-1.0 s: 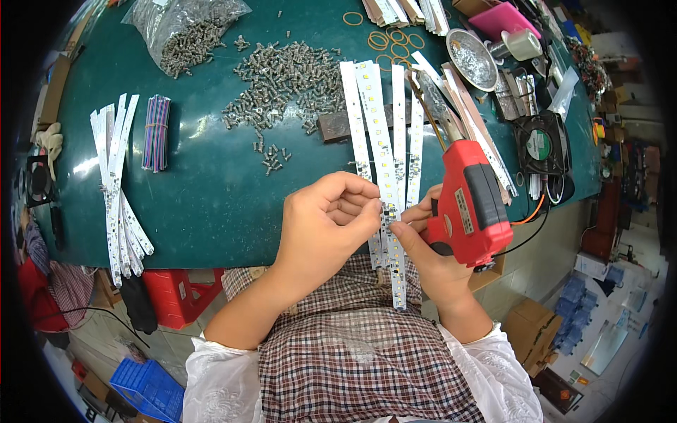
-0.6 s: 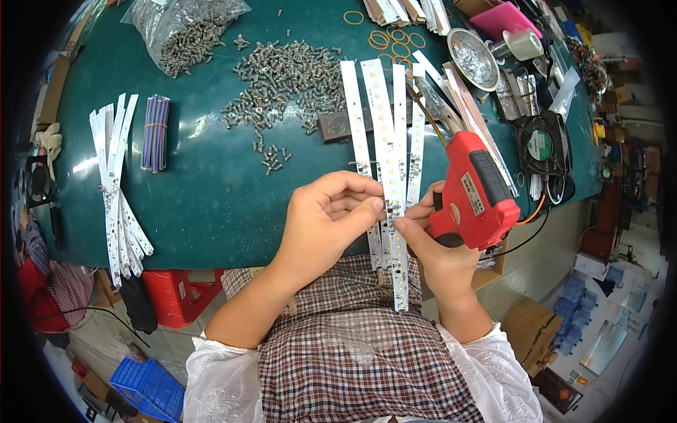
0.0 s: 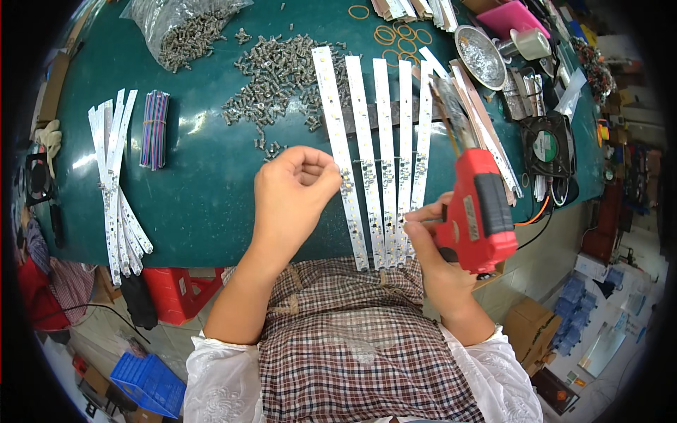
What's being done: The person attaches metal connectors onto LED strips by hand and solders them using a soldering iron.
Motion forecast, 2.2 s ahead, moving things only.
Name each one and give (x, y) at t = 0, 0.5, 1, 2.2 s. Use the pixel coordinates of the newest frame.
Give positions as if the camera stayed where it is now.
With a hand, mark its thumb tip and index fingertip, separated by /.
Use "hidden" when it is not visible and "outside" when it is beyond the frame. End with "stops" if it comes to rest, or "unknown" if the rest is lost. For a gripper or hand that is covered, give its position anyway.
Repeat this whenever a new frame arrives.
red soldering gun: (477, 188) (466, 247) (428, 248) (541, 202)
left hand: (334, 167)/(332, 168) (329, 167)/(326, 152) (328, 169)/(333, 156) (329, 168)/(332, 154)
right hand: (406, 231)/(433, 199) (421, 280)/(427, 265) (404, 277)/(407, 265) (499, 215)/(509, 207)

